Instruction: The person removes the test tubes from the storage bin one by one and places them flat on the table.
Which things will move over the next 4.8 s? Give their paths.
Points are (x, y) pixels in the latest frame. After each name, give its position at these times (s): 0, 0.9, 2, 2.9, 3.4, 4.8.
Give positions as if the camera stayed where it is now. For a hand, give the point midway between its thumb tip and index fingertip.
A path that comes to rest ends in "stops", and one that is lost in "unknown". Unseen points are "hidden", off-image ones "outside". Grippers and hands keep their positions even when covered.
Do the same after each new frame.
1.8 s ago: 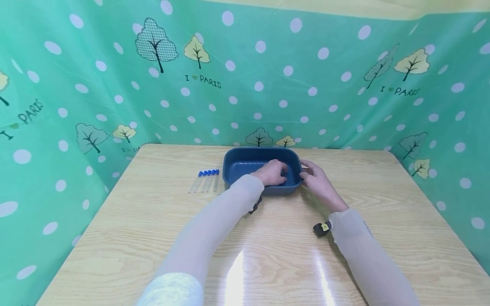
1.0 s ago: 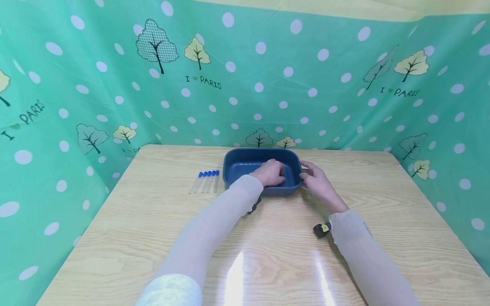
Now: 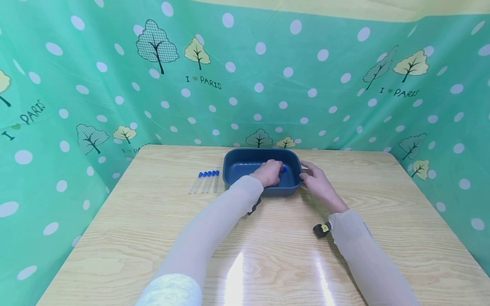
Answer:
clear test tube with blue cap: (280, 172) (280, 172) (274, 171) (260, 171) (252, 170) (224, 168)
left hand: (277, 176) (278, 175) (272, 172) (257, 171) (248, 171) (220, 169)

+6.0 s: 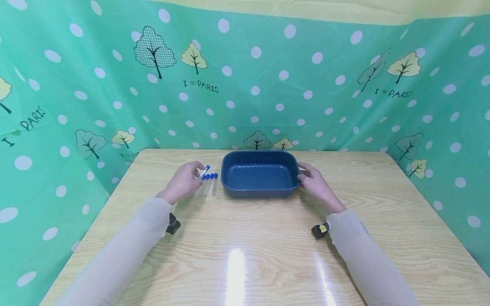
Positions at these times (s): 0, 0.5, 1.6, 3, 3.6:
clear test tube with blue cap: (202, 174) (196, 178) (189, 181) (190, 184) (190, 185)
left hand: (198, 175) (192, 178) (185, 183) stops

